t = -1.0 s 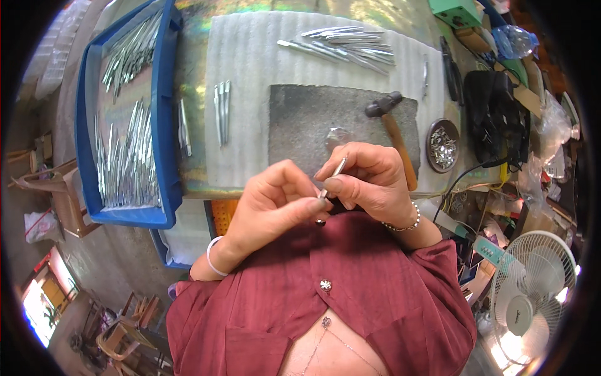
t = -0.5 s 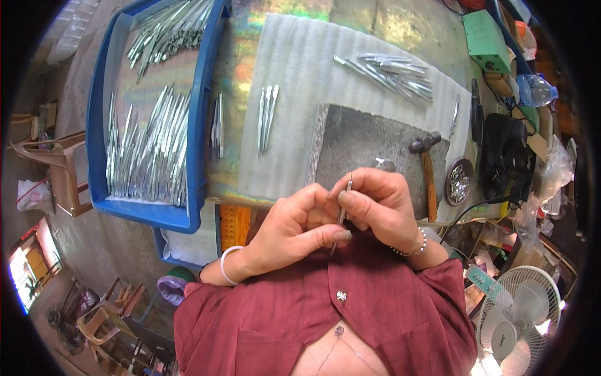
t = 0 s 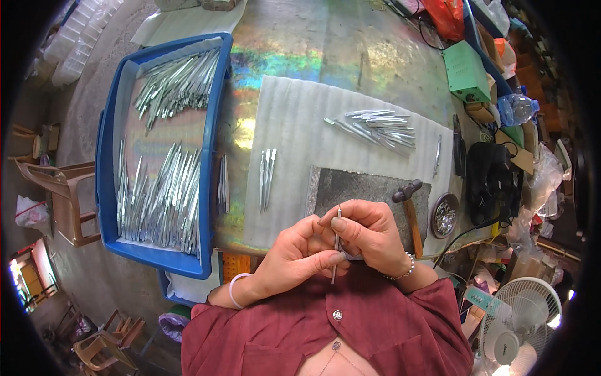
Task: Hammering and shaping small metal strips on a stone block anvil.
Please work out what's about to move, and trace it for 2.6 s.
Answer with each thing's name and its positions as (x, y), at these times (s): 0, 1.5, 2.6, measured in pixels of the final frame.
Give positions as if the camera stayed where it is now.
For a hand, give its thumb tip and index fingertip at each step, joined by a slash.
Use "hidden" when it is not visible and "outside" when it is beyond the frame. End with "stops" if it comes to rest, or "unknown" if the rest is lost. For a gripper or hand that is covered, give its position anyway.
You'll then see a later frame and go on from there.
thin silver metal strip: (337, 243) (380, 234) (368, 239)
left hand: (336, 255)/(338, 238) (377, 237)/(372, 225) (373, 249)/(368, 226)
right hand: (336, 221)/(325, 225) (396, 204)/(380, 202) (377, 217)/(364, 213)

